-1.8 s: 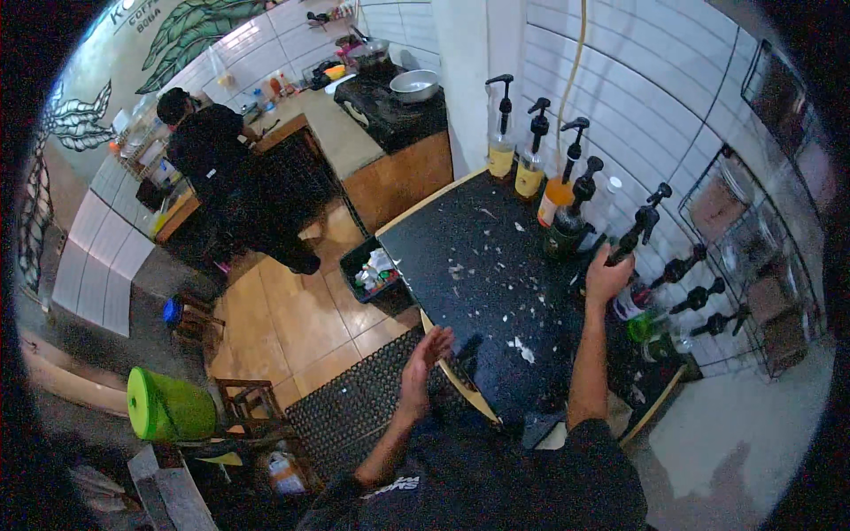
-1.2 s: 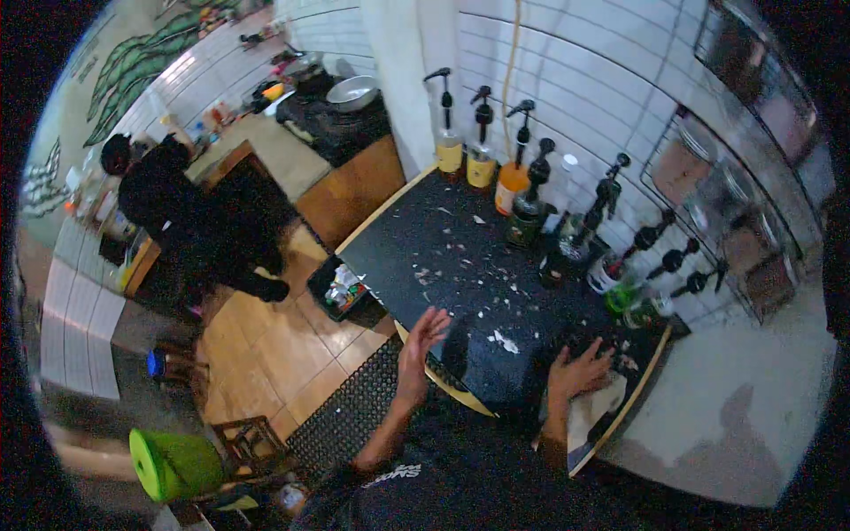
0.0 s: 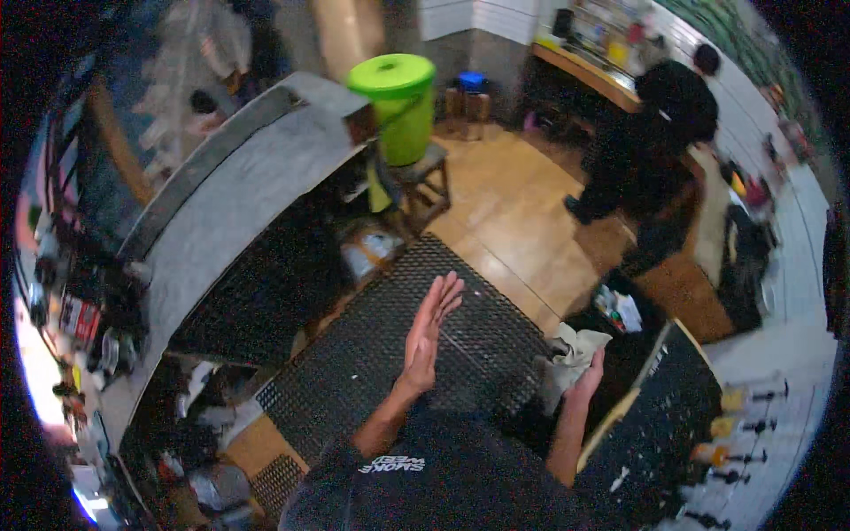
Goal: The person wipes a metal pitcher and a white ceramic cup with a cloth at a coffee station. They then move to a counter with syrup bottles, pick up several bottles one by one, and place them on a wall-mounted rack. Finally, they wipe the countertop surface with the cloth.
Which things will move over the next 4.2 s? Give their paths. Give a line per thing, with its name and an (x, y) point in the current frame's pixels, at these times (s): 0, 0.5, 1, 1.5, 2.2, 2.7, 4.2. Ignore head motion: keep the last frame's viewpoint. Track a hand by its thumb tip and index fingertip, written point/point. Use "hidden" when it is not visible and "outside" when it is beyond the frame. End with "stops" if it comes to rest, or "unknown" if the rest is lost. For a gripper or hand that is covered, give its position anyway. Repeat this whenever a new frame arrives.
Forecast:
cream cleaning cloth: (568, 361) (395, 258) (267, 190) (241, 169) (241, 169) (261, 186) (233, 182)
left hand: (433, 343)/(445, 277) (215, 287)/(224, 251) (198, 222)/(204, 214) (187, 197)/(199, 188) (186, 206)/(201, 194) (178, 223)/(189, 215) (224, 196)/(230, 192)
right hand: (606, 351)/(594, 336) (434, 221)/(416, 217) (285, 161)/(293, 160) (171, 96)/(164, 128) (154, 152)/(173, 159) (256, 194)/(259, 177) (236, 178)/(244, 170)

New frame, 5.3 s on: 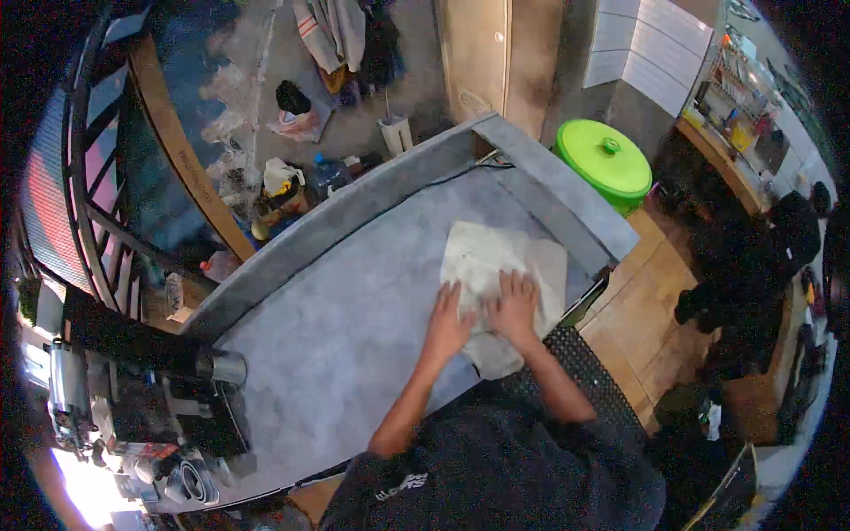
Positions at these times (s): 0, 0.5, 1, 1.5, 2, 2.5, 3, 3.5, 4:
cream cleaning cloth: (502, 281) (509, 280) (506, 241) (474, 224) (461, 218) (398, 233) (409, 250) (497, 238) (370, 263)
left hand: (468, 305)/(453, 277) (448, 324)/(440, 302) (405, 331)/(406, 322) (400, 325)/(405, 313) (371, 346)/(382, 333) (335, 383)/(350, 370) (291, 403)/(306, 388) (333, 364)/(357, 352) (307, 404)/(323, 390)
right hand: (495, 288)/(511, 261) (502, 248)/(519, 227) (505, 199)/(525, 187) (453, 207)/(466, 182) (430, 209)/(444, 189) (368, 258)/(364, 245) (436, 245)/(434, 225) (465, 178)/(470, 165) (362, 227)/(348, 222)

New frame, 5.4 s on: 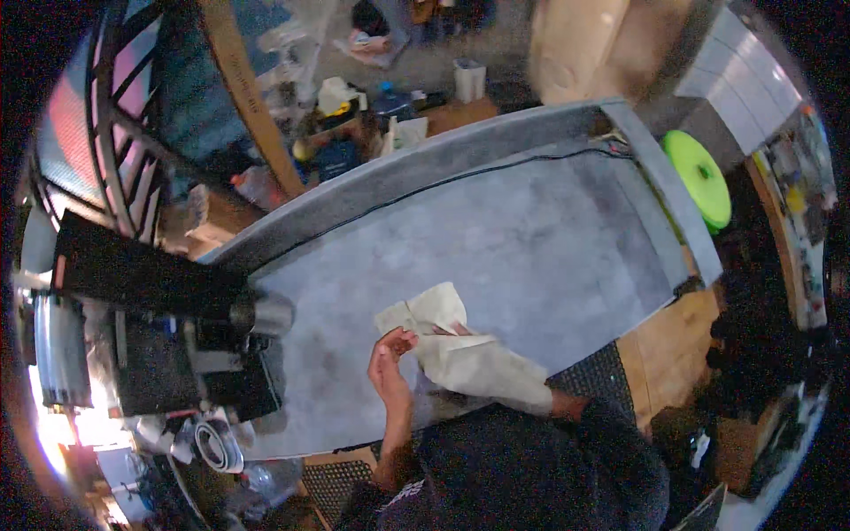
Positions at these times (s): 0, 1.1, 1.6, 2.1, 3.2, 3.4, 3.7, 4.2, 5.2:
cream cleaning cloth: (458, 352) (644, 258) (542, 275) (557, 326) (529, 324) (450, 366) (364, 412) (359, 369) (600, 272)
left hand: (381, 345)/(400, 330) (485, 311)/(491, 296) (476, 323)/(464, 296) (481, 347)/(466, 303) (445, 391)/(430, 354) (405, 413)/(382, 374) (339, 431)/(324, 400) (292, 393)/(282, 365) (277, 343)/(248, 343)
right hand: (464, 350)/(457, 337) (632, 250)/(635, 242) (556, 269)/(556, 258) (586, 280)/(587, 269) (515, 357)/(508, 352) (460, 399)/(453, 398) (401, 427)/(396, 427) (378, 410)/(374, 408) (550, 256)/(551, 250)

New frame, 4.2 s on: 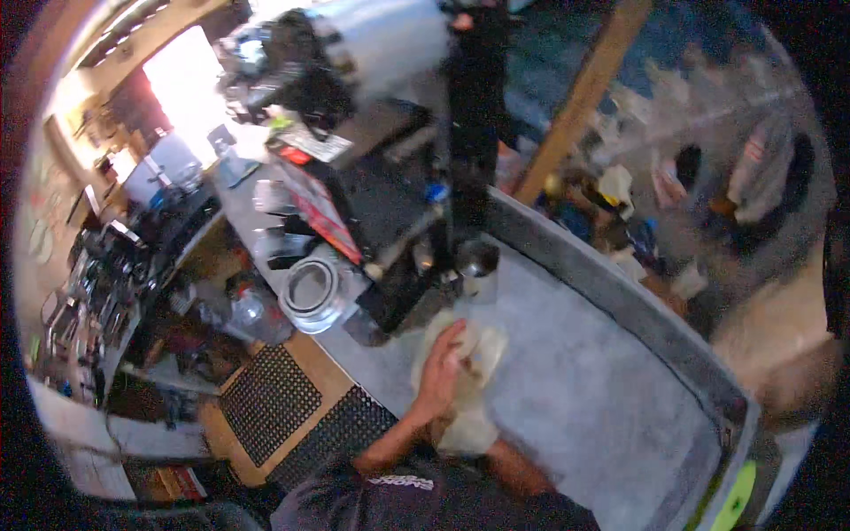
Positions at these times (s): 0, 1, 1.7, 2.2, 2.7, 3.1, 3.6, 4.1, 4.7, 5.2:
cream cleaning cloth: (466, 378) (654, 492) (517, 380) (578, 336) (468, 303) (453, 410) (517, 391) (437, 434) (519, 427) (523, 417)
stainless steel pitcher: (477, 269) (477, 269) (481, 271) (443, 341) (439, 384) (440, 367) (489, 396) (476, 424) (533, 388) (516, 372)
left hand: (455, 356)/(460, 325) (460, 301)/(441, 272) (460, 295)/(457, 292) (413, 350)/(405, 367) (399, 371)/(389, 393) (400, 357)/(394, 381) (479, 369)/(463, 379) (507, 385)/(488, 383) (510, 398)/(513, 364) (514, 410)/(496, 345)
right hand: (440, 415)/(437, 410) (646, 455)/(648, 452) (511, 374)/(513, 371) (583, 314)/(586, 316) (454, 305)/(460, 296) (453, 379)/(446, 376) (530, 381)/(513, 374) (503, 396)/(484, 391) (551, 391)/(536, 378) (546, 380)/(535, 376)

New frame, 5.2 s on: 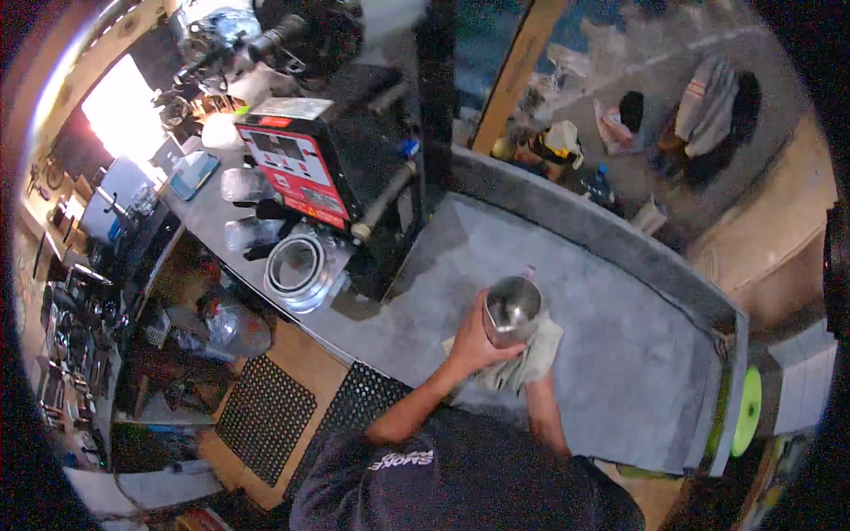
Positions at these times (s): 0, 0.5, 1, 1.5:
cream cleaning cloth: (527, 358) (566, 344) (568, 338) (529, 345)
stainless steel pitcher: (513, 312) (521, 342) (506, 321) (490, 337)
left hand: (520, 349)/(487, 289) (515, 367)/(513, 314) (506, 363)/(486, 289) (479, 366)/(493, 303)
right hand: (541, 317)/(528, 317) (558, 321)/(558, 313) (556, 311)/(563, 315) (544, 323)/(524, 313)

